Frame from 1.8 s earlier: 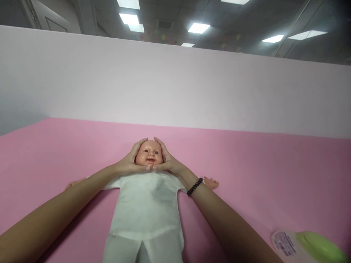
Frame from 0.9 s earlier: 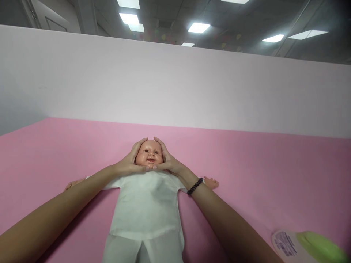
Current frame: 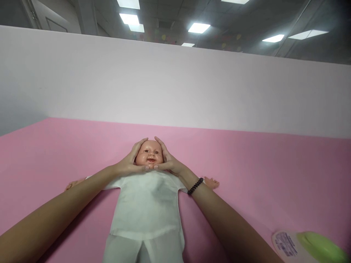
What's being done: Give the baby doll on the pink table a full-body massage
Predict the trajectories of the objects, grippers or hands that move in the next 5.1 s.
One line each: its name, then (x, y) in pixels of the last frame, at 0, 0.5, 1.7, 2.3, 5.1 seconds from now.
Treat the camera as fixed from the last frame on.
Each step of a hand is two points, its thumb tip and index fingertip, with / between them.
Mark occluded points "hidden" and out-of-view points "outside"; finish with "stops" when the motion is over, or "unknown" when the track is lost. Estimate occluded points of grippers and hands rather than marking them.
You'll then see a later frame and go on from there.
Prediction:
baby doll in white outfit: (147, 203) (147, 204) (147, 213) stops
clear bottle with green cap: (305, 248) (305, 248) (288, 256) (204, 234) (267, 223)
left hand: (149, 167)/(147, 138) (150, 166)/(148, 138) (164, 184)/(190, 195) (166, 188)/(191, 202) (144, 217)/(155, 180)
right hand: (154, 169)/(156, 137) (154, 167)/(156, 137) (265, 212)/(259, 211) (197, 244)/(193, 212) (136, 212)/(165, 172)

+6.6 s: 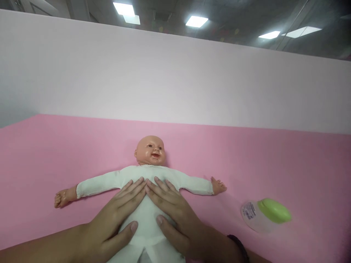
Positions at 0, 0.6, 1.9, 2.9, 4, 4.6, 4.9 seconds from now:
left hand: (134, 223)/(147, 192) (132, 223)/(150, 198) (125, 227)/(146, 203) (129, 230)/(149, 206) (133, 208)/(144, 183) (126, 226)/(146, 205) (132, 225)/(148, 194)
right hand: (157, 218)/(144, 190) (165, 216)/(148, 197) (171, 215)/(155, 200) (166, 221)/(150, 197) (158, 208)/(150, 180) (164, 227)/(147, 204) (158, 217)/(146, 192)

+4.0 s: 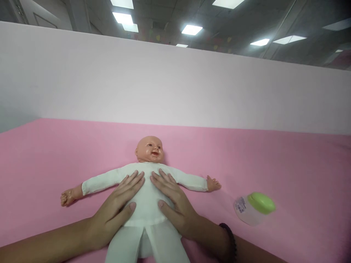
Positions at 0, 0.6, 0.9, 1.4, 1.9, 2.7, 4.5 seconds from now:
left hand: (134, 203)/(144, 180) (129, 218)/(147, 197) (134, 217)/(148, 188) (132, 199)/(144, 182) (132, 216)/(151, 194) (138, 204)/(148, 179) (100, 164)/(93, 156)
right hand: (157, 202)/(150, 177) (163, 217)/(147, 197) (158, 210)/(146, 187) (167, 193)/(156, 181) (162, 212)/(149, 191) (158, 198)/(151, 174) (207, 169)/(211, 160)

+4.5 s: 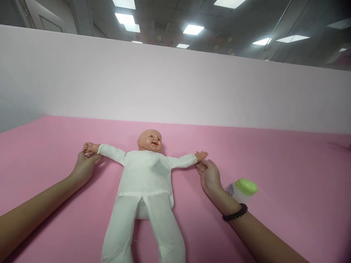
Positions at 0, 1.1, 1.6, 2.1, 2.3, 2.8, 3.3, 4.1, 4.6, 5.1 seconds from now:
left hand: (105, 154)/(99, 148) (125, 177)/(136, 170) (111, 160)/(109, 148) (104, 153)/(103, 155) (107, 157)/(104, 148) (121, 181)/(134, 174) (106, 153)/(108, 152) (122, 179)/(133, 170) (106, 151)/(106, 147) (109, 156)/(105, 146)
right hand: (200, 160)/(204, 153) (167, 185)/(155, 176) (189, 163)/(195, 148) (197, 155)/(196, 151) (190, 160)/(198, 151) (171, 187)/(160, 179) (197, 156)/(200, 152) (169, 183)/(157, 177) (196, 156)/(200, 151) (190, 163)/(199, 151)

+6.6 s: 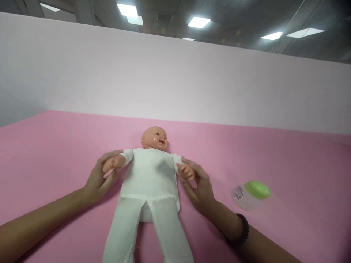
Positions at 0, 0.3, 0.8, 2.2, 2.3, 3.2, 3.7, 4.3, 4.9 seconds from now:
right hand: (182, 177)/(186, 163) (174, 188)/(164, 181) (205, 156)/(208, 152) (202, 156)/(204, 153) (202, 156)/(202, 153) (176, 184)/(175, 170) (204, 156)/(204, 153) (176, 185)/(169, 177) (204, 156)/(207, 152)

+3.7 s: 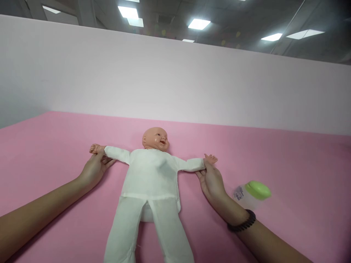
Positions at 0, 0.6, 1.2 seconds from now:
left hand: (108, 148)/(110, 148) (124, 179)/(136, 171) (110, 150)/(107, 145)
right hand: (204, 157)/(204, 153) (177, 185)/(169, 177) (205, 157)/(208, 153)

